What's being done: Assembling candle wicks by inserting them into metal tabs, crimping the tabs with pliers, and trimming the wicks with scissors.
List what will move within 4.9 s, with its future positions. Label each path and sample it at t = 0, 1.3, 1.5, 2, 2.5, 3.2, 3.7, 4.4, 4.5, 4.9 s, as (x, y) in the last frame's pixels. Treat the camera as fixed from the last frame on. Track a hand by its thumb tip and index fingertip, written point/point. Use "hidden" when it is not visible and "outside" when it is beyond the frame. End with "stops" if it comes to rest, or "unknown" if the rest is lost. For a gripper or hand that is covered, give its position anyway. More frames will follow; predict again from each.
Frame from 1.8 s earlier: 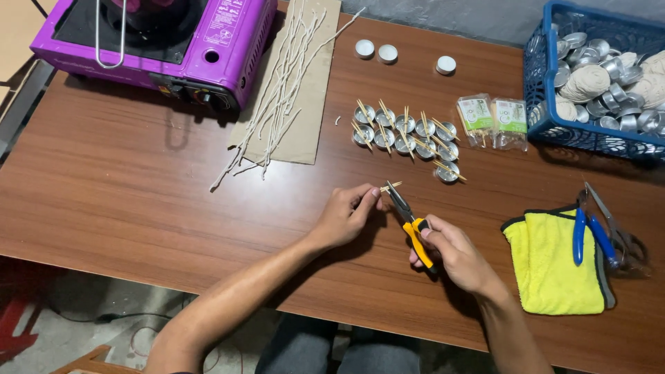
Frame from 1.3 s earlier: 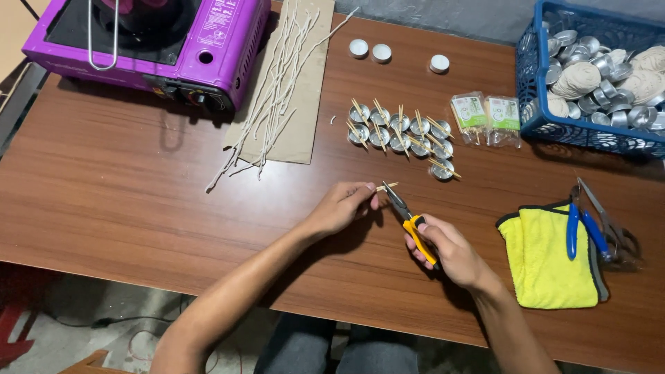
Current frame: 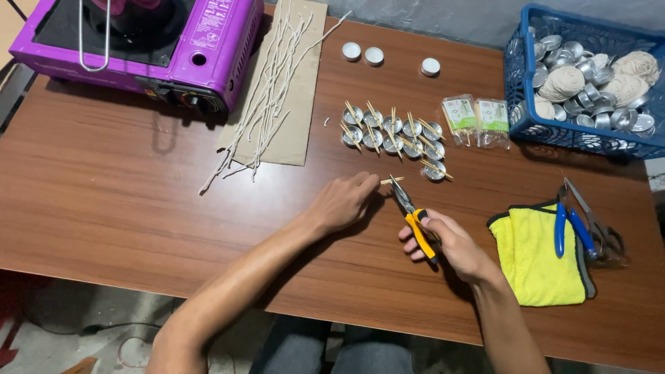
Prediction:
yellow and black needle-nose pliers: (412, 216) (413, 216) (413, 216) (411, 212) (412, 213) (529, 176) (526, 181) (529, 184) stops
toothpick pair clamping a short wick: (389, 181) (390, 184) (390, 186) (389, 184) (390, 184) (377, 180) (376, 182) (376, 183) stops
left hand: (369, 193)/(372, 194) (373, 199)/(371, 198) (375, 201)/(372, 200) (371, 197)/(370, 198) (373, 199)/(372, 199) (363, 196)/(359, 196) (362, 195)/(356, 198) (360, 194)/(355, 200) stops
right hand: (422, 222)/(406, 226) (425, 224)/(405, 226) (426, 224)/(404, 225) (415, 223)/(411, 230) (414, 219)/(412, 231) (521, 192)/(529, 194) (519, 197)/(528, 197) (527, 182)/(544, 181) (567, 176)/(580, 176) (627, 137)/(644, 135)

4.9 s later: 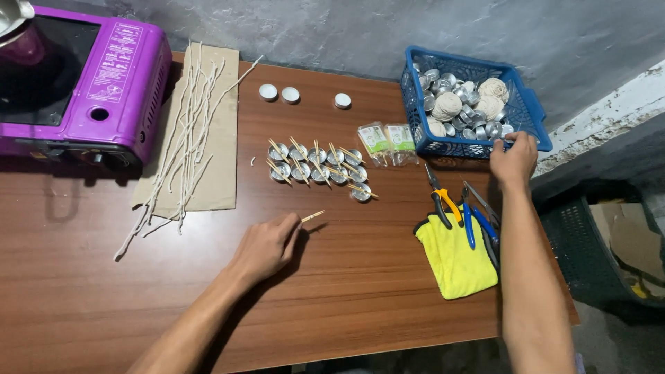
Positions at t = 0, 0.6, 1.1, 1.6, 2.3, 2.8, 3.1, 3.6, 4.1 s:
toothpick pair clamping a short wick: (311, 216) (311, 217) (311, 217) (311, 214) (309, 215) (325, 231) (329, 242) (368, 213) (365, 217)
aluminium tealight cup: hidden hidden hidden (512, 121) (371, 218) stops
left hand: (298, 227)/(293, 235) (297, 231)/(295, 235) (296, 230)/(295, 234) (298, 225)/(291, 229) (296, 226)/(292, 229) (311, 244)/(308, 243) (316, 249)/(314, 248) (313, 240)/(308, 232) (312, 239)/(305, 238)
right hand: (499, 143)/(509, 140) (485, 129)/(491, 136) (483, 130)/(492, 133) (496, 124)/(516, 121) (366, 226)/(368, 206) (346, 237)/(342, 223) (339, 243)/(335, 240) (383, 218)/(381, 214) (378, 223)/(374, 218)

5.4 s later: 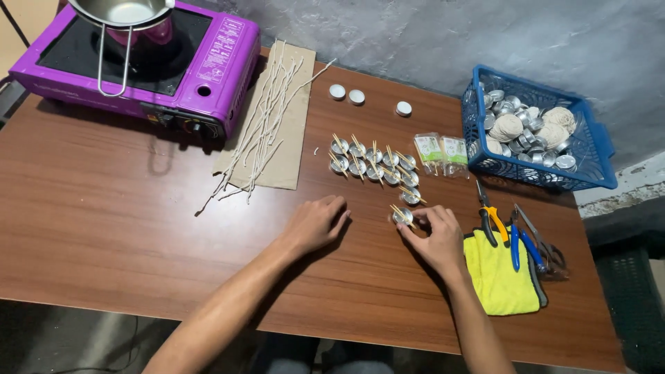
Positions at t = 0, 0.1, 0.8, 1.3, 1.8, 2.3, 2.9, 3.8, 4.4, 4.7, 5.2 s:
toothpick pair clamping a short wick: (402, 217) (399, 214) (391, 196) stops
aluminium tealight cup: (402, 217) (399, 215) (392, 199) stops
left hand: (348, 213)/(342, 213) (346, 212)/(341, 212) (346, 213)/(342, 212) (347, 214)/(342, 213) (347, 215)/(343, 213) (346, 213)/(342, 214) (339, 213)/(339, 212) (329, 214)/(333, 215) (326, 197)/(326, 194) (327, 202)/(328, 197) (327, 204)/(329, 201)
right hand: (400, 227)/(413, 216) (396, 222)/(411, 216) (389, 209)/(407, 200) (394, 211)/(405, 207) (395, 206)/(406, 203) (396, 208)/(407, 205) (413, 213)/(415, 211) (412, 219)/(413, 220) (415, 221)/(414, 223) (428, 227)/(429, 226) (489, 236)/(495, 240)

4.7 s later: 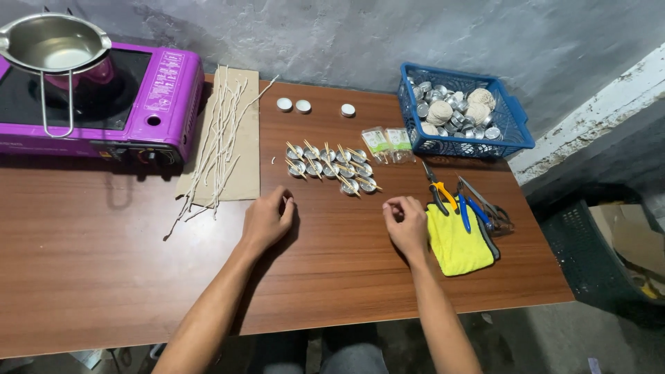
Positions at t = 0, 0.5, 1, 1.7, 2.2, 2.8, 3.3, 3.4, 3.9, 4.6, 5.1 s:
black-handled scissors: (485, 205) (485, 205) (485, 205) (498, 198) (533, 175) (414, 223) (399, 242) (389, 242) (351, 246) (341, 234) (341, 233)
length of white waxed wick: (218, 193) (218, 193) (218, 193) (218, 193) (218, 193) (221, 188) (277, 193) (284, 197) (295, 205) (303, 214) (304, 214)
left hand: (290, 203)/(290, 199) (290, 205)/(292, 202) (291, 205)/(292, 203) (291, 205)/(290, 206) (286, 200)/(283, 206) (230, 179)/(225, 180) (287, 190)/(284, 189) (294, 196)/(292, 195) (308, 203)/(308, 203) (315, 213)/(314, 213) (316, 214)/(315, 214)
right hand: (386, 208)/(386, 207) (440, 207)/(446, 209) (500, 198)/(501, 196) (491, 200)/(501, 202) (530, 180)/(537, 177) (411, 247)/(418, 229) (400, 265)/(405, 253) (387, 269)/(393, 253) (348, 259)/(361, 259) (335, 244)/(343, 245) (333, 243)/(342, 243)

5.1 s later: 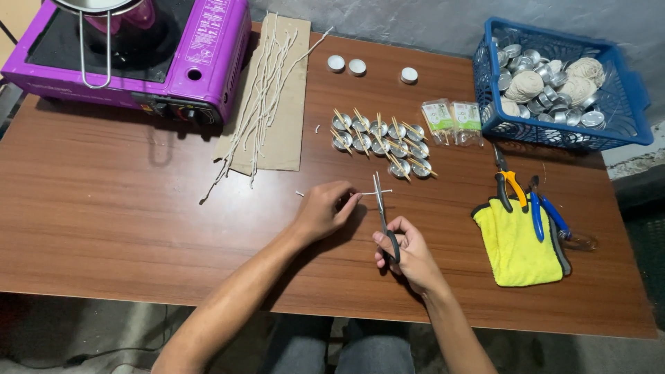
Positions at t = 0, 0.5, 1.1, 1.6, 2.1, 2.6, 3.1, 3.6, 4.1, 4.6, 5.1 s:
black-handled scissors: (384, 223) (383, 224) (384, 224) (385, 224) (385, 225) (384, 225) (383, 225) (383, 225) (390, 227) (411, 227) (464, 206)
length of white waxed wick: (345, 194) (344, 195) (345, 195) (345, 196) (344, 197) (343, 198) (342, 198) (337, 197) (333, 191) (291, 173) (265, 167)
short snippet of white wick: hidden hidden hidden hidden hidden hidden hidden hidden hidden (394, 184) (395, 205)
left hand: (358, 197)/(357, 197) (358, 196)/(358, 194) (359, 197)/(359, 195) (362, 200)/(360, 198) (362, 202)/(364, 199) (361, 203)/(363, 199) (360, 202)/(362, 199) (360, 202)/(362, 198) (355, 192)/(358, 187) (312, 163)/(310, 162) (283, 151)/(281, 151)
right hand: (374, 232)/(384, 233) (373, 235)/(382, 234) (373, 234)/(384, 236) (371, 233)/(391, 240) (370, 234)/(390, 249) (370, 234)/(382, 252) (370, 235)/(378, 255) (370, 236)/(378, 254) (379, 237)/(389, 251) (401, 249)/(428, 242) (453, 226)/(473, 218)

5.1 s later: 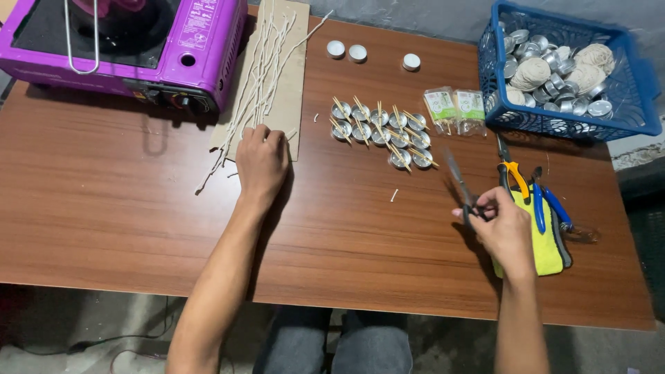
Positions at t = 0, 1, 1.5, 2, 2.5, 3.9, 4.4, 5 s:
black-handled scissors: (467, 197) (581, 192) (568, 184) (567, 178) stops
wooden toothpick: hidden hidden hidden hidden hidden hidden (463, 134) (459, 157)
left hand: (281, 140)/(279, 140) (289, 137)/(285, 133) (289, 138)/(288, 135) (290, 144)/(292, 139) (289, 159)/(297, 171) (285, 149)/(296, 148) stops
right hand: (454, 218)/(475, 210) (573, 205)/(590, 203) (565, 193)/(580, 194) (480, 190)/(479, 188) (397, 199)/(393, 193) (451, 131)/(451, 132) (471, 143)/(466, 148) (464, 176)/(466, 173)

